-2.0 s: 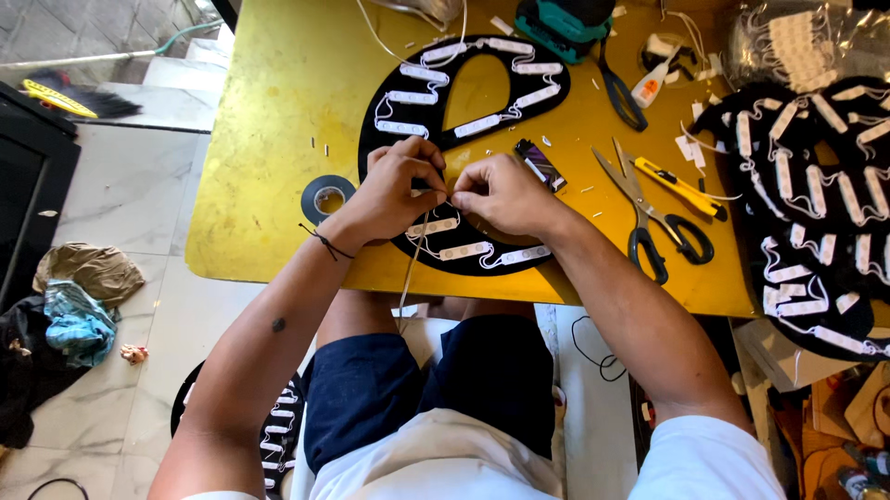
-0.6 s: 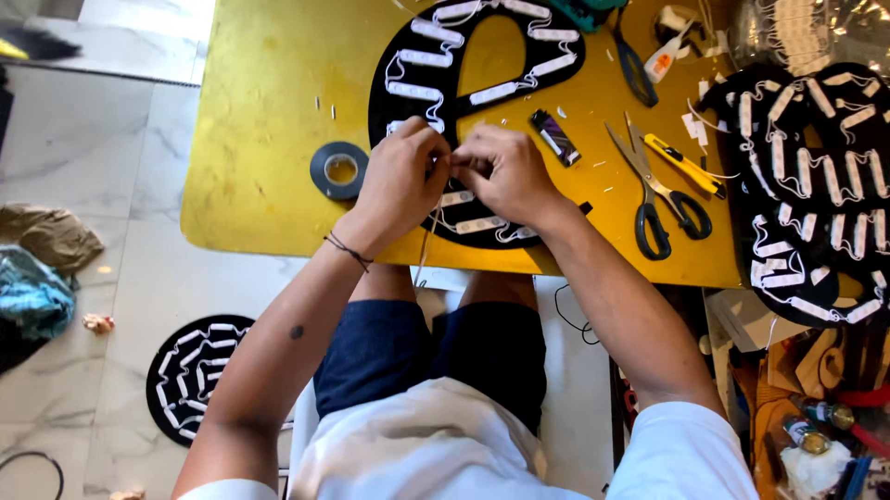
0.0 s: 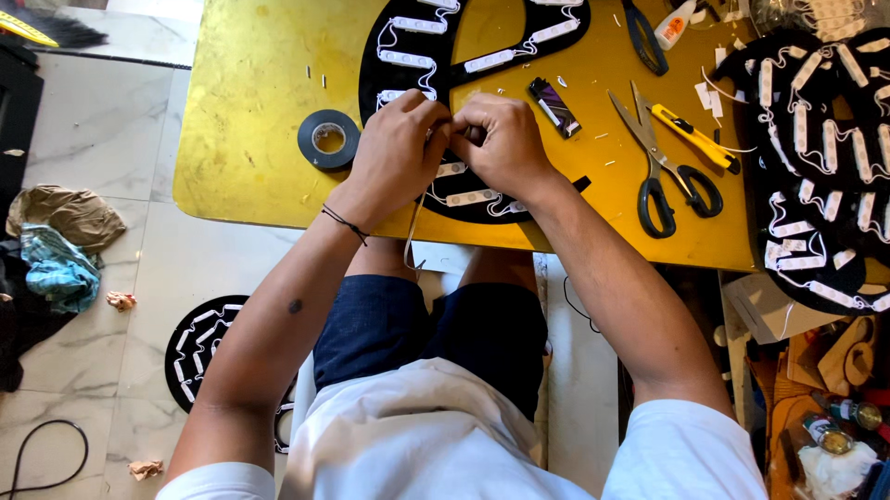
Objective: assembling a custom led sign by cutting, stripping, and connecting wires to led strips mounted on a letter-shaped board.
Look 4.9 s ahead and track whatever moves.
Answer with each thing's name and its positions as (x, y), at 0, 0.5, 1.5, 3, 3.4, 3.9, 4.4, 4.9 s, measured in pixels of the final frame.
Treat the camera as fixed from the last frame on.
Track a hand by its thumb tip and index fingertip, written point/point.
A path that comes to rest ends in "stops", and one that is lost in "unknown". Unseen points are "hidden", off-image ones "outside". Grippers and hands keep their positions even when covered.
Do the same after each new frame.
white electrical wire: (416, 211) (417, 208) (426, 193) (429, 216) (431, 207) (431, 216) stops
left hand: (444, 127)/(443, 127) (431, 126)/(425, 138) (400, 141)/(398, 161) (435, 154)/(442, 148) (388, 180)/(415, 135) (438, 158)/(447, 156) (432, 151)/(430, 159) (438, 145)/(433, 150)
right hand: (446, 135)/(447, 137) (446, 142)/(446, 142) (446, 139)/(452, 145) (468, 163)/(459, 155) (471, 154)/(461, 150) (465, 160)/(465, 155) stops

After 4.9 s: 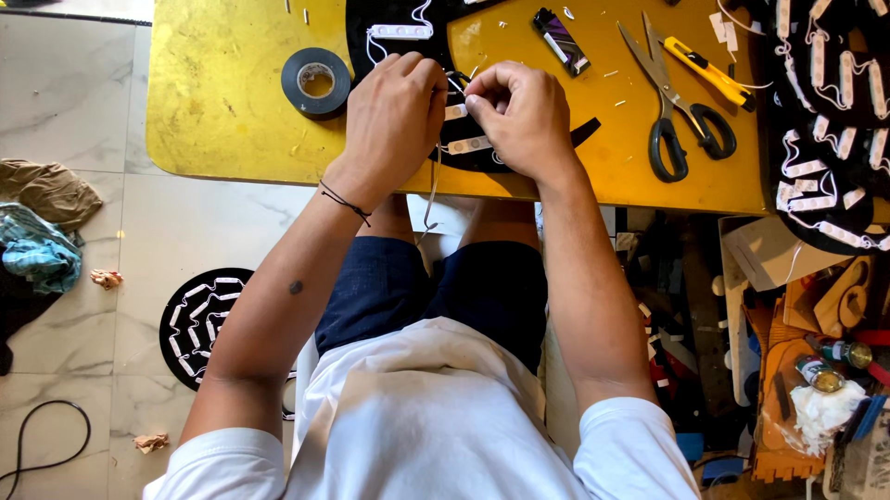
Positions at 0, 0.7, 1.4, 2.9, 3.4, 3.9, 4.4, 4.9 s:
white electrical wire: (435, 167) (436, 159) (437, 151) stops
left hand: (441, 85)/(435, 91) (459, 88)/(456, 87) (458, 81)/(459, 80) (456, 80)/(448, 81) (454, 79)/(446, 80) (448, 74)/(446, 82) (449, 76)/(447, 79) (450, 83)/(446, 78)
right hand: (472, 100)/(468, 100) (468, 100)/(467, 98) (472, 90)/(458, 84) (466, 88)/(467, 85) (473, 79)/(464, 75) (449, 88)/(450, 92) (448, 93)/(452, 98) (450, 91)/(466, 93)

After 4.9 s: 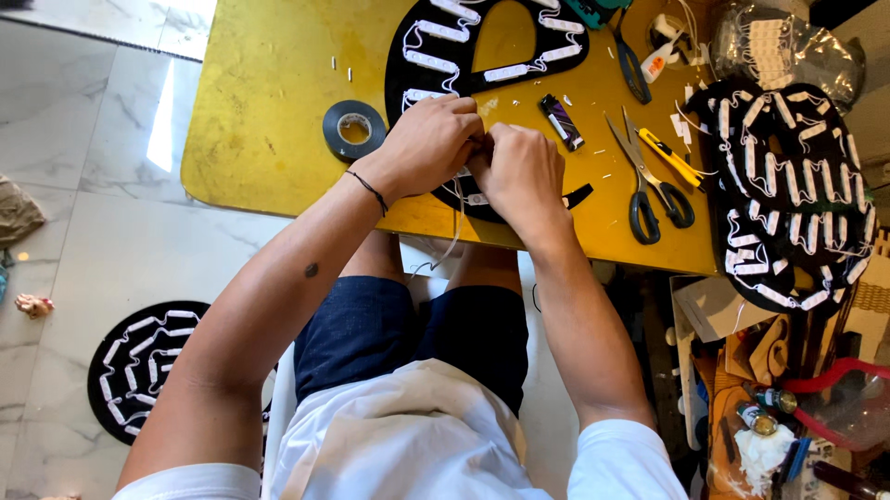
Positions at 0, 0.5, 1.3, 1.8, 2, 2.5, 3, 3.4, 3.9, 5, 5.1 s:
right hand: (482, 156)/(493, 158) (488, 158)/(486, 162) (495, 142)/(495, 149) (496, 150)/(489, 151) (497, 156)/(484, 151) (487, 158)/(479, 152) (494, 154)/(491, 157) (506, 146)/(500, 143) (496, 149)/(498, 151) (480, 161)/(486, 164) (481, 161)/(484, 165)

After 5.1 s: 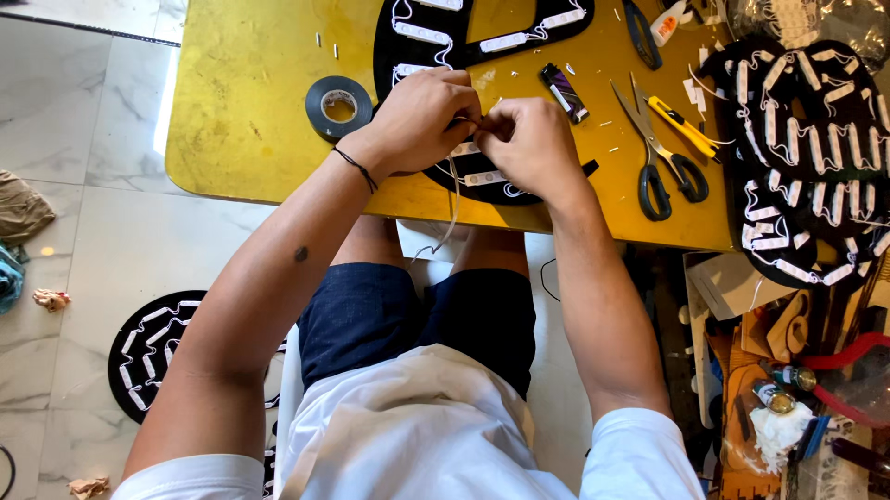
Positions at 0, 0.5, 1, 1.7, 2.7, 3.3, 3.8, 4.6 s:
left hand: (470, 125)/(472, 122) (458, 123)/(466, 120) (471, 125)/(466, 120) (472, 129)/(468, 123) (488, 125)/(475, 129) (511, 119)/(482, 132) (500, 107)/(473, 127) (499, 108)/(473, 127)
right hand: (477, 136)/(481, 140) (488, 130)/(494, 122) (491, 137)/(493, 140) (493, 128)/(486, 124) (499, 133)/(490, 132) (495, 135)/(479, 127) (490, 129)/(484, 131) (494, 127)/(488, 124)

